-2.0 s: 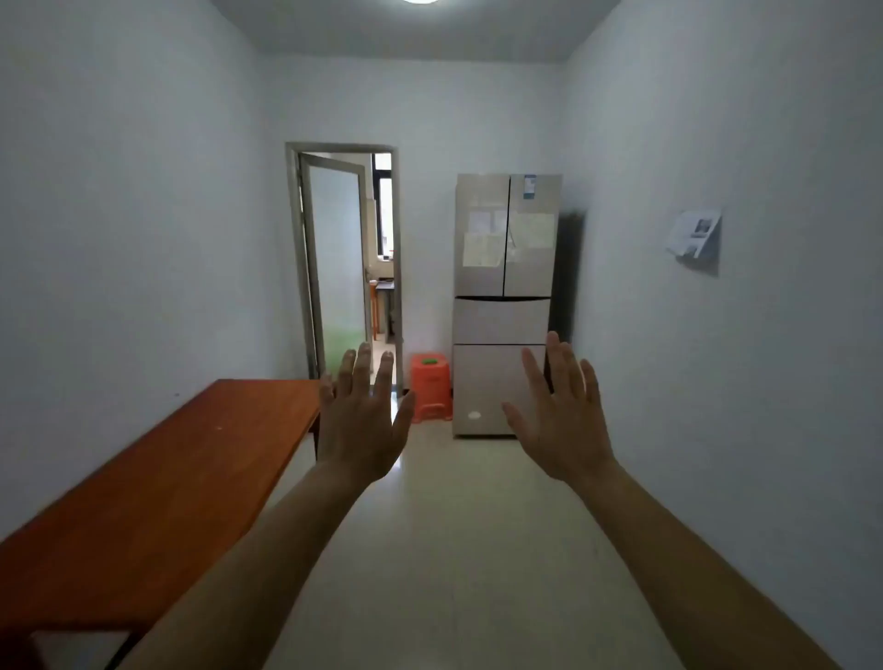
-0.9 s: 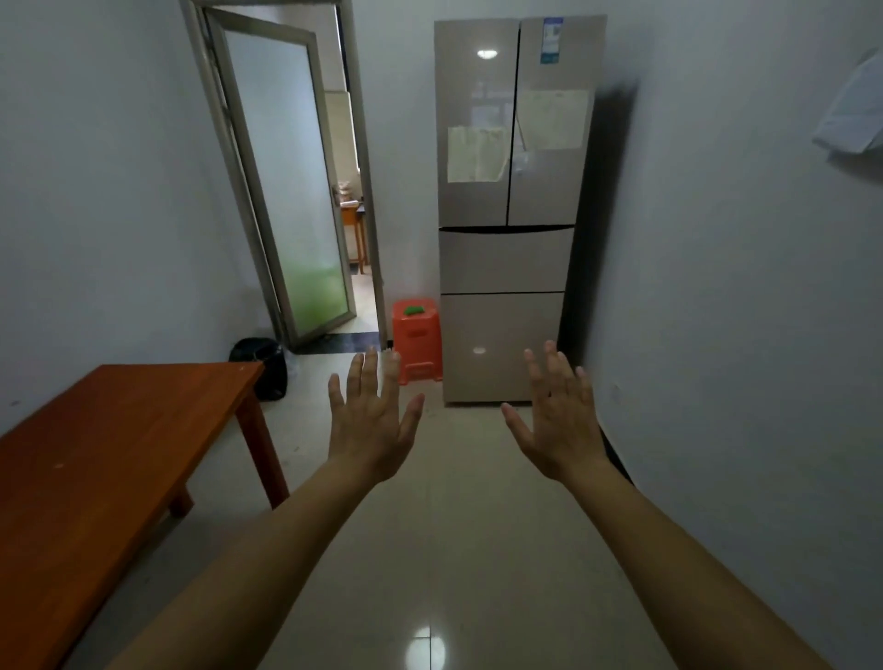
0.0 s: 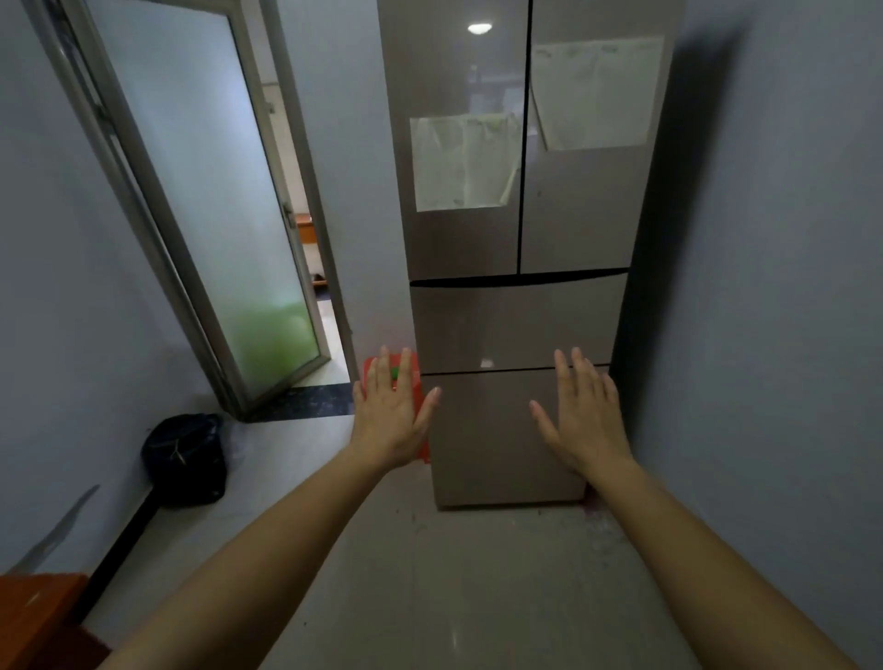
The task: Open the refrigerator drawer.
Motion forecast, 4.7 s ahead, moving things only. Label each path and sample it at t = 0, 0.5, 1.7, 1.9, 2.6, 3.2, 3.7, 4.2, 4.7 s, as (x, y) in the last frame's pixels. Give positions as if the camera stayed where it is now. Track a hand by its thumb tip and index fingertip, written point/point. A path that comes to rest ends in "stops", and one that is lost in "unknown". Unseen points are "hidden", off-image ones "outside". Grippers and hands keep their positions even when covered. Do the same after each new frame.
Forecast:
refrigerator compartment door: (516, 325) (516, 325) (533, 340) (542, 347) (615, 412) (696, 431) (721, 434) (699, 408) (699, 408)
left hand: (436, 387)/(404, 345) (434, 303)/(406, 285) (430, 295)/(419, 298) (442, 304)/(430, 304) (589, 340)/(593, 329) (673, 342)/(706, 311) (623, 331)/(630, 315) (512, 325)/(495, 321) (480, 303)/(483, 312)
right hand: (534, 402)/(563, 353) (486, 313)/(497, 286) (471, 319)/(481, 301) (487, 319)/(492, 307) (634, 357)/(626, 349) (740, 353)/(772, 336) (719, 351)/(743, 325) (552, 338)/(561, 334) (529, 296)/(529, 309)

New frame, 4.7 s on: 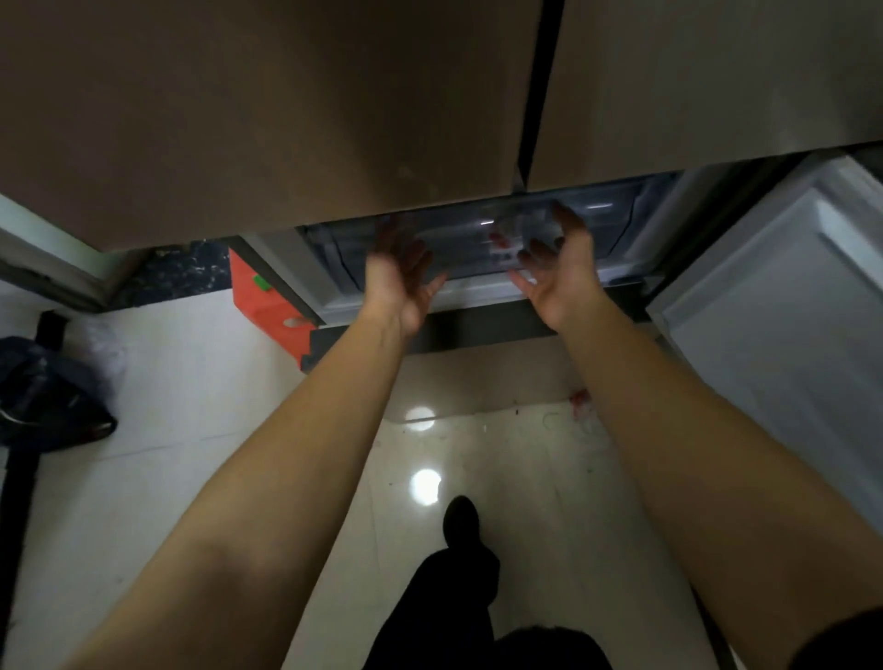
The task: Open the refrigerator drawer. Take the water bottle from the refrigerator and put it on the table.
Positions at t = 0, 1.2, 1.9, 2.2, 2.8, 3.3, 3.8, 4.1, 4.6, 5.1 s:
clear plastic refrigerator drawer: (483, 242) (490, 265) (511, 329) (516, 336) stops
water bottle with white cap: hidden hidden (457, 351) (457, 351) (455, 345) (450, 352) (444, 313) (394, 366) hidden hidden
water bottle with white cap: hidden hidden (575, 318) (575, 318) (560, 300) (541, 300) (569, 302) (637, 312) outside hidden
left hand: (402, 227)/(415, 231) (396, 240)/(426, 255) (414, 388)/(433, 391) (421, 398)/(433, 415) (424, 297)/(411, 312) (446, 310)/(396, 326) (480, 297)/(400, 286) (461, 344)/(306, 292) unknown
right hand: (541, 205)/(533, 221) (558, 224)/(526, 235) (586, 370)/(564, 384) (589, 378)/(570, 398) (544, 321)/(572, 269) (528, 336)/(541, 266) (552, 335)/(581, 262) (573, 357)/(642, 226) outside unknown

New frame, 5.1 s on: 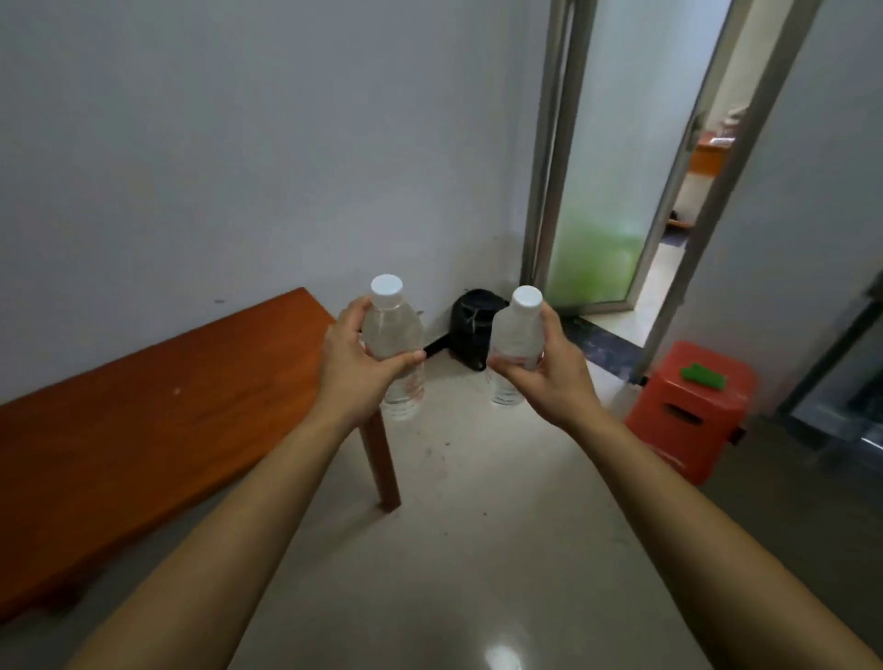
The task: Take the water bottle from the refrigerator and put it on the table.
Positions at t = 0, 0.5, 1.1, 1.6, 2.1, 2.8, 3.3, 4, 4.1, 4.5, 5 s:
water bottle with white cap: (395, 348) (90, 399) outside outside outside outside outside hidden hidden hidden hidden
water bottle with white cap: (516, 348) (222, 373) (59, 350) (30, 374) (9, 376) (2, 383) stops
left hand: (428, 354)/(387, 301) (123, 392)/(76, 359) outside outside outside outside (20, 226)/outside (546, 283)/(553, 240) (628, 297)/(640, 252) outside outside
right hand: (490, 361)/(526, 299) (184, 382)/(208, 332) (10, 353)/(35, 308) outside/(8, 346) outside outside (111, 237)/(133, 194) (601, 335)/(661, 298) (690, 355)/(767, 319) outside outside

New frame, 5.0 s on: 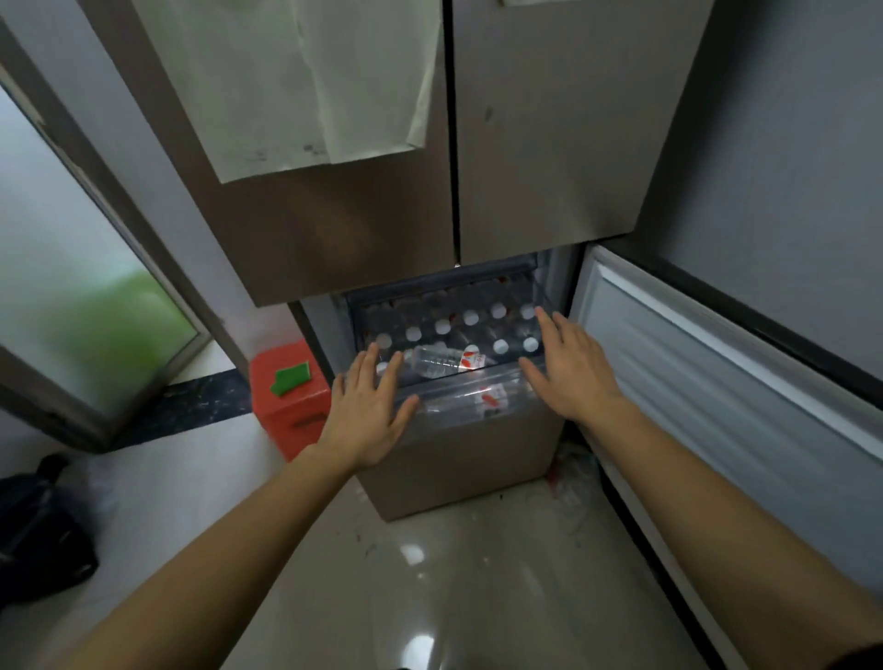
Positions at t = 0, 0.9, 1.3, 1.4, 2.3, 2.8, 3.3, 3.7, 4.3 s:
water bottle with white cap: (448, 362) (460, 364) (462, 372) (453, 374) (435, 345) (437, 334) (364, 361) outside hidden
water bottle with white cap: (472, 401) (473, 387) (478, 392) (477, 391) (509, 331) (502, 339) (452, 306) (211, 652) hidden
left hand: (416, 392)/(397, 346) (444, 376)/(450, 344) (454, 383)/(441, 362) (450, 387)/(432, 366) (445, 366)/(424, 335) (457, 349)/(431, 319) (406, 367)/(350, 341) outside unknown
right hand: (522, 359)/(544, 309) (483, 380)/(479, 380) (501, 386)/(510, 378) (508, 389)/(522, 387) (493, 321)/(510, 308) (497, 357)/(497, 319) (442, 327)/(447, 263) outside/(137, 587) unknown

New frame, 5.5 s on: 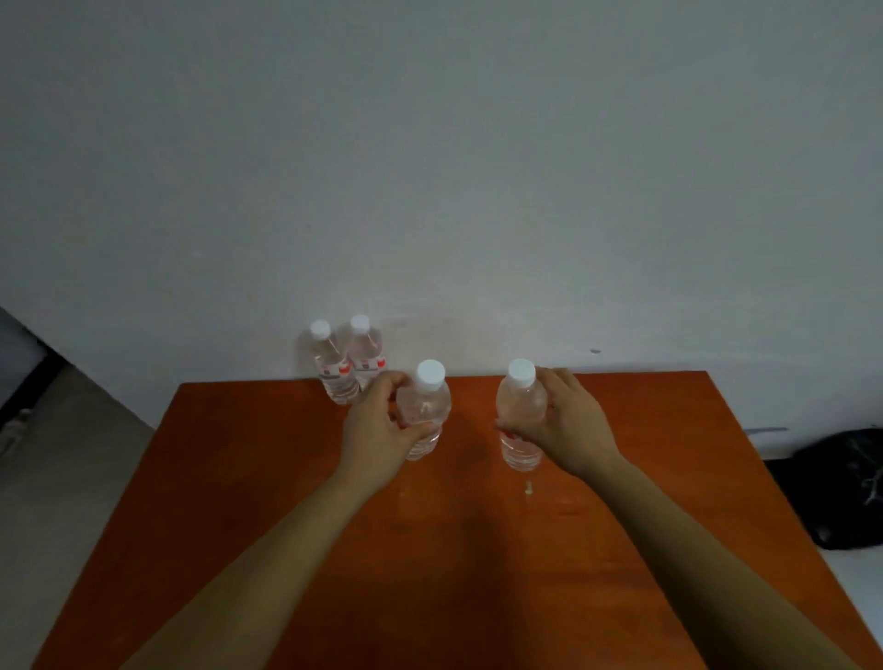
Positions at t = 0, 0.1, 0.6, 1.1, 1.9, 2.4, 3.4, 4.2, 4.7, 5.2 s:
water bottle with white cap: (424, 410) (419, 391) (406, 357) (398, 353) stops
water bottle with white cap: (521, 416) (508, 398) (450, 365) (433, 353) stops
left hand: (436, 430)/(414, 381) (427, 408)/(406, 368) (413, 354)/(396, 324) (395, 347)/(383, 317) (433, 339)/(401, 290) outside unknown
right hand: (496, 424)/(525, 371) (485, 405)/(511, 362) (443, 365)/(451, 332) (425, 350)/(436, 317) (529, 362)/(572, 315) outside unknown

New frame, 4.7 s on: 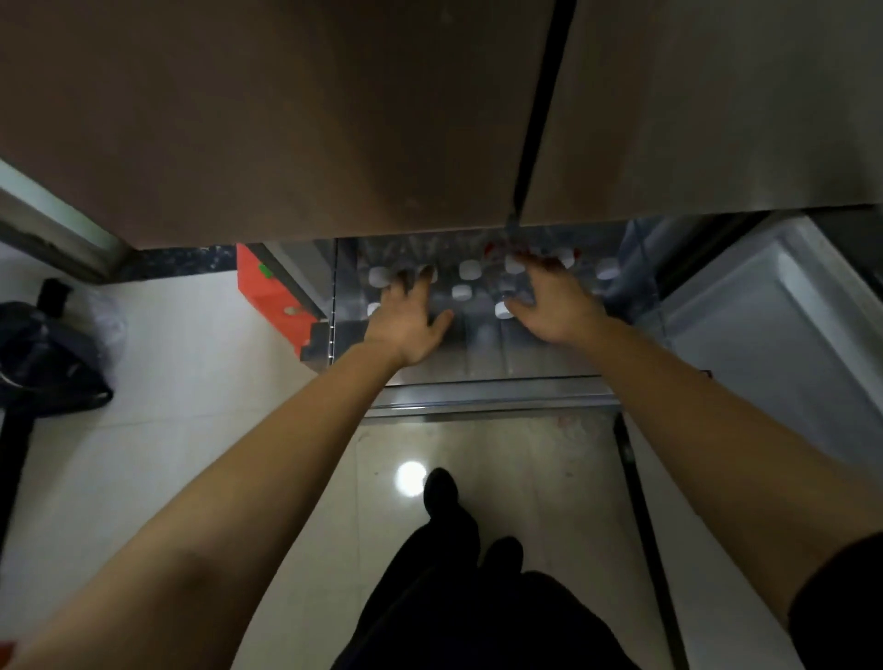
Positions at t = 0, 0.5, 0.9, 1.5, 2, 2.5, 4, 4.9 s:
water bottle with white cap: (425, 263) (425, 281) (421, 316) (443, 348) (452, 339) (357, 371) hidden hidden
water bottle with white cap: (559, 249) (541, 268) (556, 305) (571, 333) (537, 318) (512, 324) hidden outside
left hand: (449, 309)/(425, 263) (448, 316)/(445, 282) (440, 298)/(430, 290) (450, 309)/(421, 302) (483, 360)/(429, 320) (416, 349)/(285, 312) unknown
right hand: (505, 300)/(511, 254) (496, 303)/(494, 268) (528, 294)/(535, 290) (550, 308)/(579, 287) (512, 349)/(547, 282) (476, 365)/(509, 278) unknown

